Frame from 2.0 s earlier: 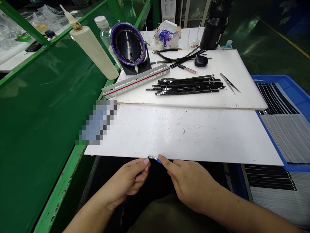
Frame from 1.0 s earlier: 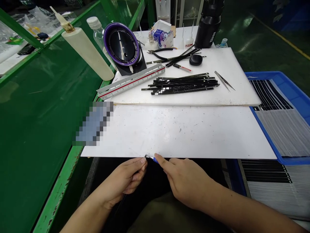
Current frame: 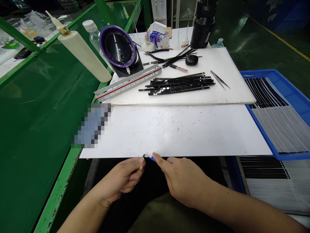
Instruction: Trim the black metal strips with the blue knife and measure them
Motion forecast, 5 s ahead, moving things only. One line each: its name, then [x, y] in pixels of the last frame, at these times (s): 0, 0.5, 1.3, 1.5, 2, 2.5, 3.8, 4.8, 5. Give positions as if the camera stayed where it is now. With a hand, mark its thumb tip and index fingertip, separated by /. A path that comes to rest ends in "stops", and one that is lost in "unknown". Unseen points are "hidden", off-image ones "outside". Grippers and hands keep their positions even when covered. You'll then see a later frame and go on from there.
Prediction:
blue utility knife: [154, 159] [154, 160] [160, 157] [160, 156] [157, 159] [153, 161] [157, 159] stops
black metal strip: [144, 158] [144, 158] [137, 174] [137, 175] [135, 173] [135, 193] [133, 196] [144, 160] [144, 159]
left hand: [145, 157]/[140, 172] [145, 157]/[139, 171] [144, 160]/[148, 171] [143, 158]/[148, 170] [142, 158]/[147, 168] [145, 158]/[147, 171] stops
right hand: [168, 173]/[154, 154] [166, 172]/[152, 155] [172, 171]/[158, 152] [171, 169]/[159, 151] [170, 171]/[156, 154] [168, 184]/[154, 157] [169, 178]/[157, 153] [171, 168]/[156, 155] [172, 168]/[155, 155]

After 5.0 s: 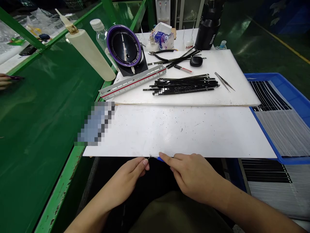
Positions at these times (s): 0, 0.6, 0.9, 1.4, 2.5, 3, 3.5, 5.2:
blue utility knife: [160, 159] [159, 159] [161, 158] [160, 159] hidden [195, 167] [191, 152] [204, 124]
black metal strip: [148, 159] [147, 159] [148, 159] [148, 159] hidden [181, 192] [166, 173] hidden

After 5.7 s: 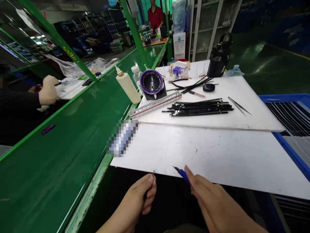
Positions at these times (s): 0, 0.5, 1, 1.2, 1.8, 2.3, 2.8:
blue utility knife: [186, 177] [165, 177] [164, 176] [163, 176] [172, 184] [165, 179] [170, 185]
right hand: [201, 195]/[184, 167] [184, 204]/[166, 175] [182, 202]/[164, 173] [182, 203]/[164, 172] [180, 206]/[164, 174] [181, 207]/[164, 173] [177, 211]/[163, 176]

